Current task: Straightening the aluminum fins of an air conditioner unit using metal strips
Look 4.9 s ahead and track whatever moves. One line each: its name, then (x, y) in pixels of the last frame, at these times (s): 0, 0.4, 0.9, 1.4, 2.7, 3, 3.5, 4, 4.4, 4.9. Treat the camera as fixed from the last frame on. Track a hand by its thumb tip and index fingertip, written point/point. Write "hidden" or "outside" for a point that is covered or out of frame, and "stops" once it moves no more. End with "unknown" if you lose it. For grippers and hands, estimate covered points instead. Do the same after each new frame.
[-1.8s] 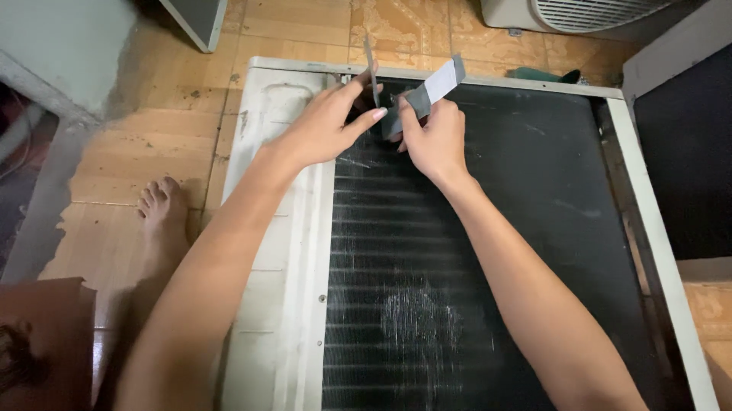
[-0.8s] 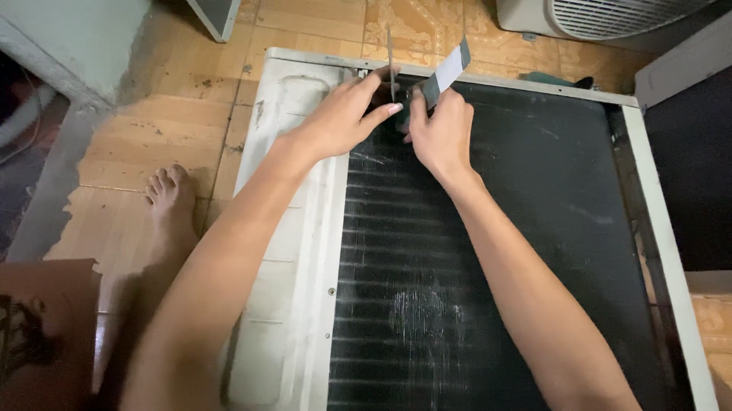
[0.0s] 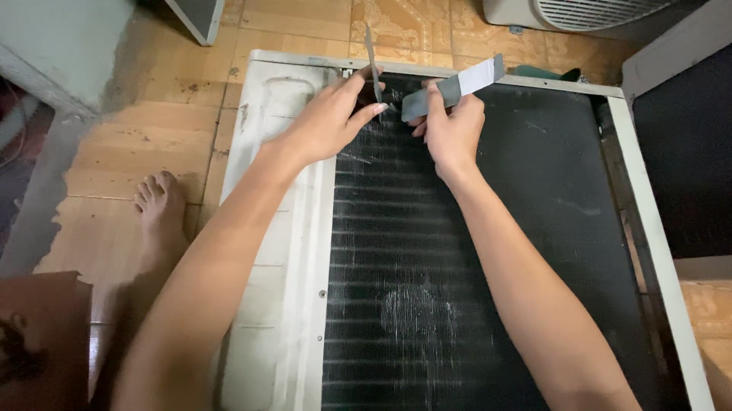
gray metal strip with white label: (453, 88) (452, 89) (444, 89) (427, 89) (427, 83) (423, 82) (426, 83) (419, 77) (417, 73) (454, 79)
left hand: (377, 108)/(375, 75) (374, 104)/(373, 73) (376, 99)/(370, 84) (378, 101)/(373, 60) (377, 101)/(370, 74) (379, 101)/(372, 66) (378, 101)/(372, 66) (378, 100)/(372, 67) (379, 98)/(371, 68) (378, 97)/(375, 64)
right hand: (432, 89)/(422, 90) (428, 89)/(419, 93) (419, 89)/(415, 88) (406, 96)/(402, 100) (407, 89)/(404, 100) (405, 94)/(402, 99) (407, 94)/(402, 99) (402, 91)/(403, 100) (402, 86)/(410, 102) (433, 78)/(421, 83)

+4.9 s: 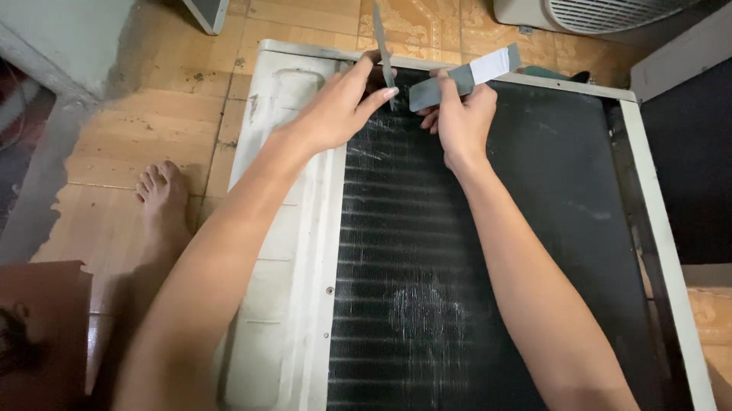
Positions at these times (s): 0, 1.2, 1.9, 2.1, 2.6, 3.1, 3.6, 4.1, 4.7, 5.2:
gray metal strip with white label: (464, 78) (455, 81) (449, 84) (444, 84) (439, 85) (437, 84) (448, 82) (446, 83) (436, 83) (434, 84)
left hand: (387, 94)/(385, 59) (385, 102)/(368, 93) (387, 106)/(382, 79) (387, 106)/(381, 79) (388, 107)/(375, 81) (388, 105)/(373, 80) (385, 102)/(381, 77) (382, 99)/(380, 71) (386, 97)/(382, 70) (388, 93)/(381, 63)
right hand: (444, 76)/(431, 80) (436, 80)/(425, 87) (430, 83)/(422, 95) (425, 85)/(418, 96) (423, 95)/(414, 96) (421, 91)/(412, 96) (431, 83)/(420, 89) (428, 83)/(420, 89) (422, 91)/(415, 93) (420, 91)/(412, 98)

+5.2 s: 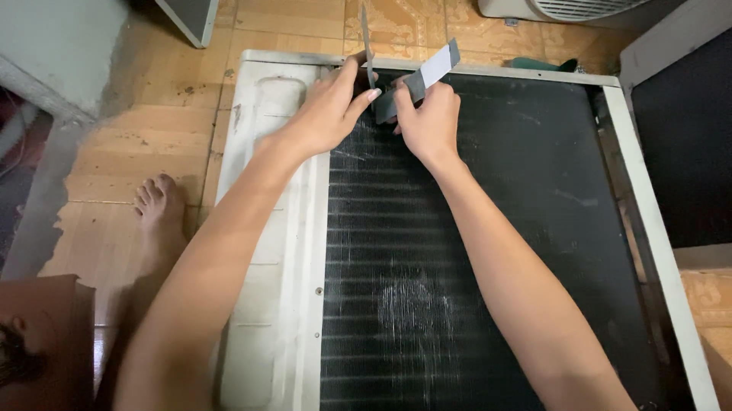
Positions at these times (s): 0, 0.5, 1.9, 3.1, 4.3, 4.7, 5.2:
gray metal strip with white label: (416, 81) (420, 79) (424, 79) (421, 79) (457, 78) (460, 76) (452, 77)
left hand: (371, 93)/(363, 63) (372, 91)/(364, 51) (375, 87)/(365, 53) (372, 80)/(361, 60) (367, 71)/(361, 78) (365, 69)/(364, 81) (369, 77)/(361, 86)
right hand: (402, 89)/(395, 96) (404, 87)/(398, 95) (404, 82)/(400, 93) (402, 85)/(403, 95) (443, 67)/(430, 70) (447, 65)/(434, 68) (433, 69)/(423, 73)

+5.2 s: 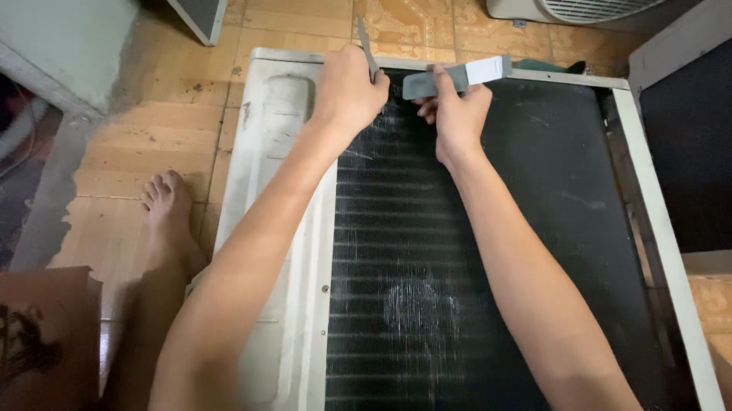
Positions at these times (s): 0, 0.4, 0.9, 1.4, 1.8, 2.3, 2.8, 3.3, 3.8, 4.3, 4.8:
gray metal strip with white label: (457, 78) (452, 76) (449, 77) (446, 78) (436, 79) (424, 84) stops
right hand: (438, 70)/(428, 74) (434, 69)/(424, 80) (431, 67)/(419, 74) (427, 71)/(419, 79) (415, 75)/(410, 85) (403, 89)/(399, 96) stops

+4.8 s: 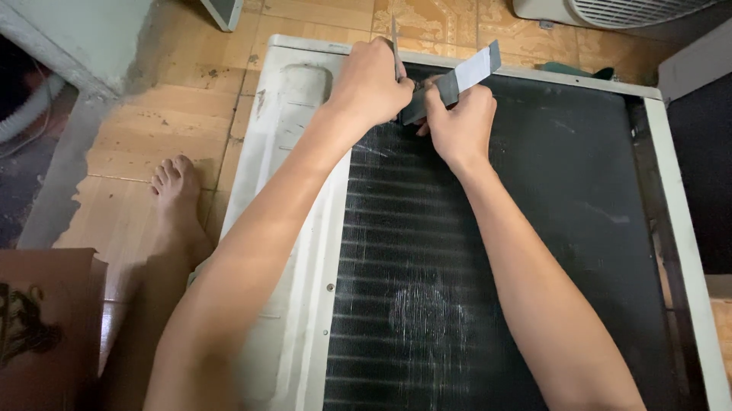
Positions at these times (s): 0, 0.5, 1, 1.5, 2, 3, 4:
gray metal strip with white label: (451, 83) (447, 82) (481, 77) (475, 79) (472, 80) (471, 81) (448, 82)
left hand: (399, 82)/(395, 87) (397, 81)/(395, 86) (396, 82)/(396, 85) (396, 78)/(395, 83) (393, 79)/(392, 80) (391, 72)/(388, 71) (397, 71)/(391, 61)
right hand: (432, 91)/(426, 93) (427, 84)/(423, 104) (459, 72)/(447, 87) (454, 72)/(443, 89) (452, 73)/(441, 88) (450, 74)/(438, 88) (425, 83)/(424, 100)

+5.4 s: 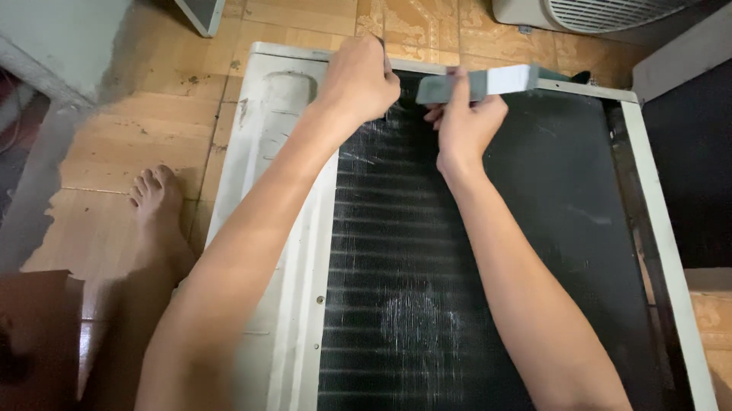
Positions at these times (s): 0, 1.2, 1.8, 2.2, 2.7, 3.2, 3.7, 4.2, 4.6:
gray metal strip with white label: (477, 83) (469, 92) (439, 99) (439, 99) (438, 98) (440, 93) stops
right hand: (461, 71)/(444, 78) (449, 76)/(455, 74) (417, 99)/(416, 102) stops

